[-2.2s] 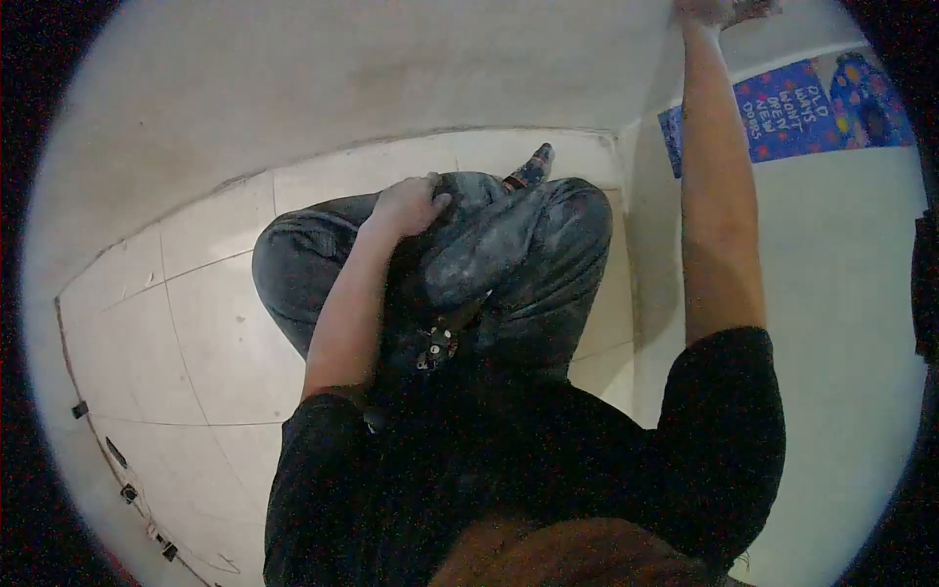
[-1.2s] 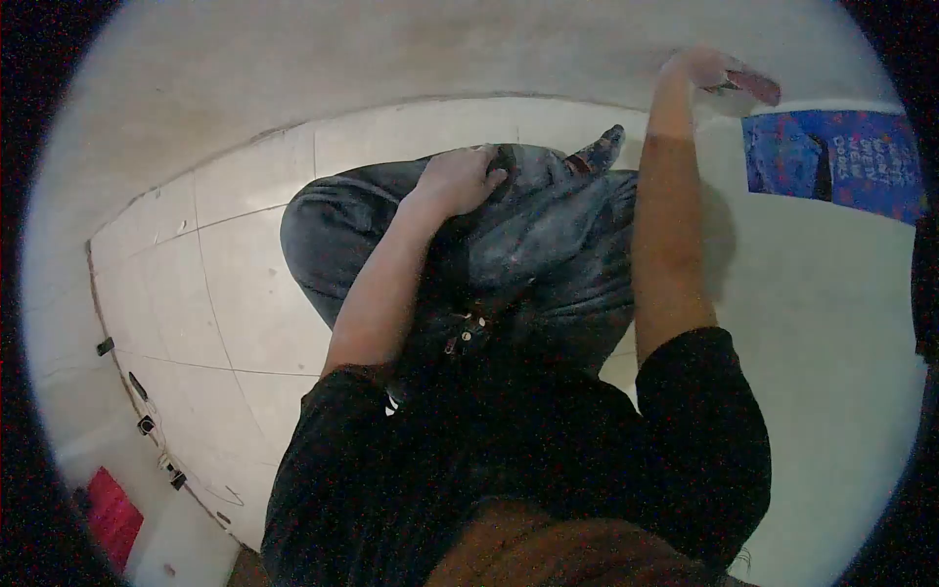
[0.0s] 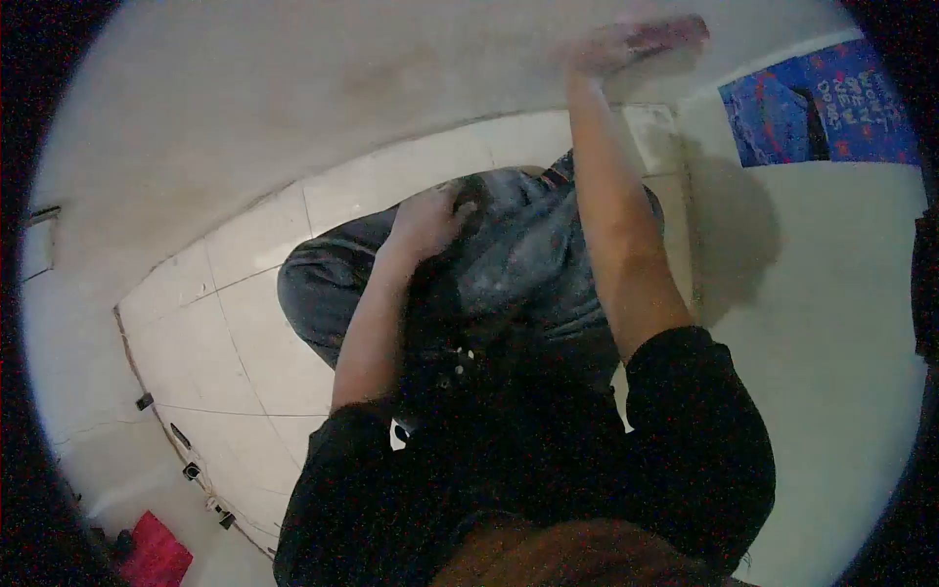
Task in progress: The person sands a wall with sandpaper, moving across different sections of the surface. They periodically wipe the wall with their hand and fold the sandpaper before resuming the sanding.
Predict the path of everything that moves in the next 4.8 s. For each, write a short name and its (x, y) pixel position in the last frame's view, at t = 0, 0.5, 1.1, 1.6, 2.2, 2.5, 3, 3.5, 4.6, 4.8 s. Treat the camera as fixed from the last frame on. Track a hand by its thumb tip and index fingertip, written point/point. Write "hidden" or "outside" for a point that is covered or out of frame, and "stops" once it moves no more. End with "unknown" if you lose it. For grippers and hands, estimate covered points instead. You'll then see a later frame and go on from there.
folded reddish-brown sandpaper: (663, 31) (612, 20) (615, 16) (655, 31) (484, 90) (445, 151) (419, 156) (424, 153) (414, 163) (424, 158)
left hand: (470, 206)/(462, 188) (471, 207)/(463, 188) (474, 205)/(465, 186) (468, 189)/(457, 180) (440, 160)/(437, 160) (414, 153)/(427, 148) (401, 159)/(396, 144) (416, 176)/(413, 154) (378, 181)/(421, 139) (392, 175)/(425, 140)
right hand: outside/(662, 1) (592, 1)/outside (612, 6)/outside (624, 13)/(648, 1) (498, 103)/(503, 85) (442, 157)/(440, 137) (434, 148)/(445, 133) (435, 155)/(451, 136) (445, 159)/(444, 134) (455, 152)/(459, 124)

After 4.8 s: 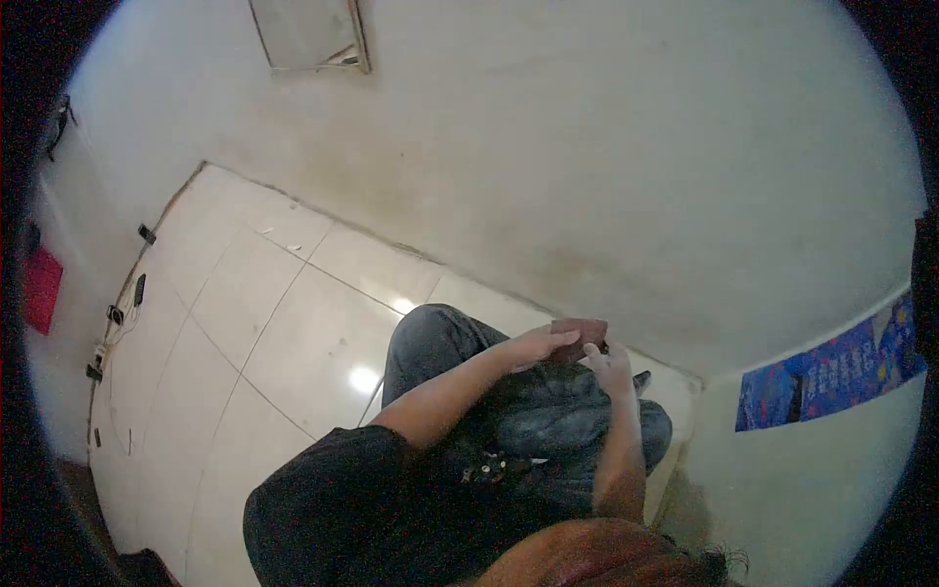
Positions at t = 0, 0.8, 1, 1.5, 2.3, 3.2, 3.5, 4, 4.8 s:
folded reddish-brown sandpaper: (580, 338) outside (426, 9) outside (416, 120) (415, 236) (419, 223) (425, 234) (429, 233)
left hand: (583, 335)/(597, 330) (427, 2)/outside (443, 28)/outside outside (436, 133)/(399, 118) (454, 222)/(436, 212) (454, 220)/(434, 217) (465, 230)/(448, 224) (475, 231)/(460, 225)
right hand: (589, 346)/(597, 332) (577, 357)/(584, 341) (578, 360)/(584, 345) (577, 357)/(582, 344) (576, 357)/(581, 344) (571, 356)/(576, 344) (569, 357)/(575, 345) (570, 355)/(576, 343) (583, 345)/(586, 330)

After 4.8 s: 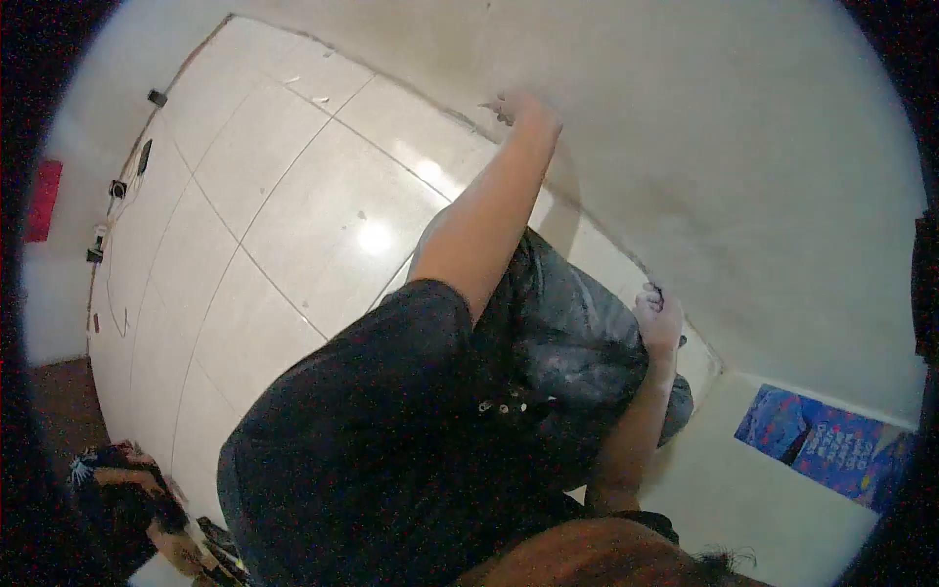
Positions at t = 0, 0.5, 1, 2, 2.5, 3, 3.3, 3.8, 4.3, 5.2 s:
folded reddish-brown sandpaper: (493, 106) (529, 103) (534, 106) (541, 111) (545, 121) (553, 119) (555, 120) (549, 140) hidden hidden
left hand: (552, 119)/(533, 106) (551, 108)/(537, 96) (560, 103)/(547, 93) (564, 111)/(553, 104) (571, 119)/(561, 113) (573, 122)/(565, 118) (574, 126)/(566, 122) (564, 128)/(556, 127) (560, 129)/(552, 130) (560, 131)/(553, 134)
right hand: (643, 297)/(651, 280) (673, 284)/(677, 276) (670, 289)/(677, 280) (672, 294)/(677, 287) (660, 302)/(664, 286) (659, 303)/(661, 286) (656, 297)/(656, 284) (650, 291)/(653, 280) (651, 292)/(654, 280) (607, 318)/(637, 271)

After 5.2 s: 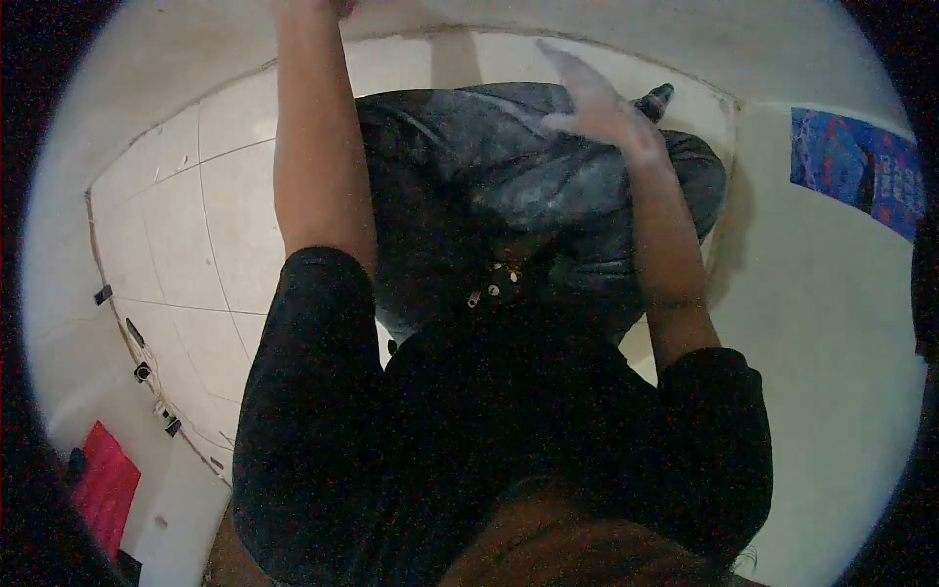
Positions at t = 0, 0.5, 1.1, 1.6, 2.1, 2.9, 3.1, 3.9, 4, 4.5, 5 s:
folded reddish-brown sandpaper: hidden hidden hidden hidden hidden outside (383, 4) outside outside outside outside
left hand: outside/(349, 1) outside/(350, 0) outside outside outside outside outside outside outside outside outside
right hand: (545, 123)/(539, 50) (589, 76)/(583, 74) (754, 545)/(668, 561) (713, 573)/outside (722, 516)/(659, 528) (618, 65)/(629, 61) (614, 70)/(624, 64) (610, 76)/(619, 72) stops

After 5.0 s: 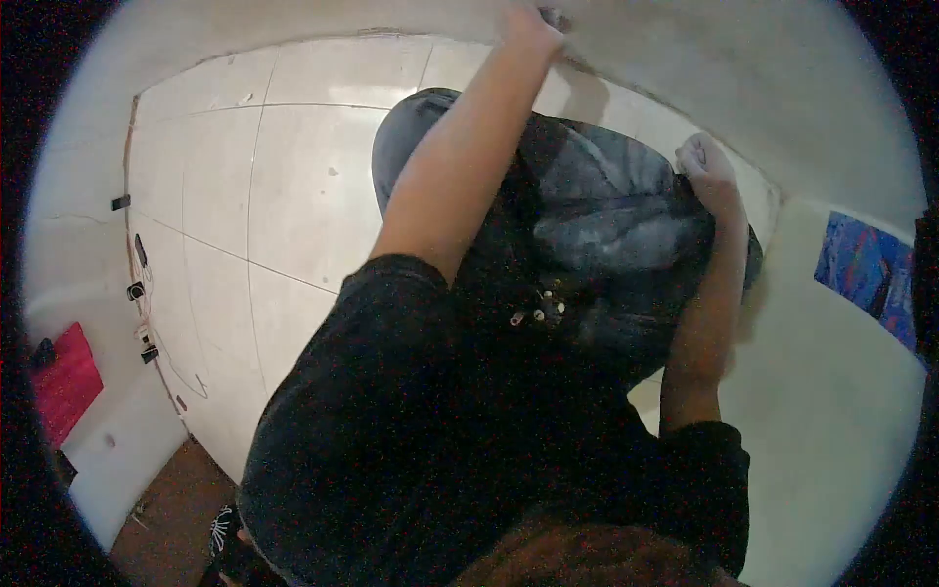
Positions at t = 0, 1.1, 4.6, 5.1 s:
left hand: outside (558, 7)/(553, 11) unknown

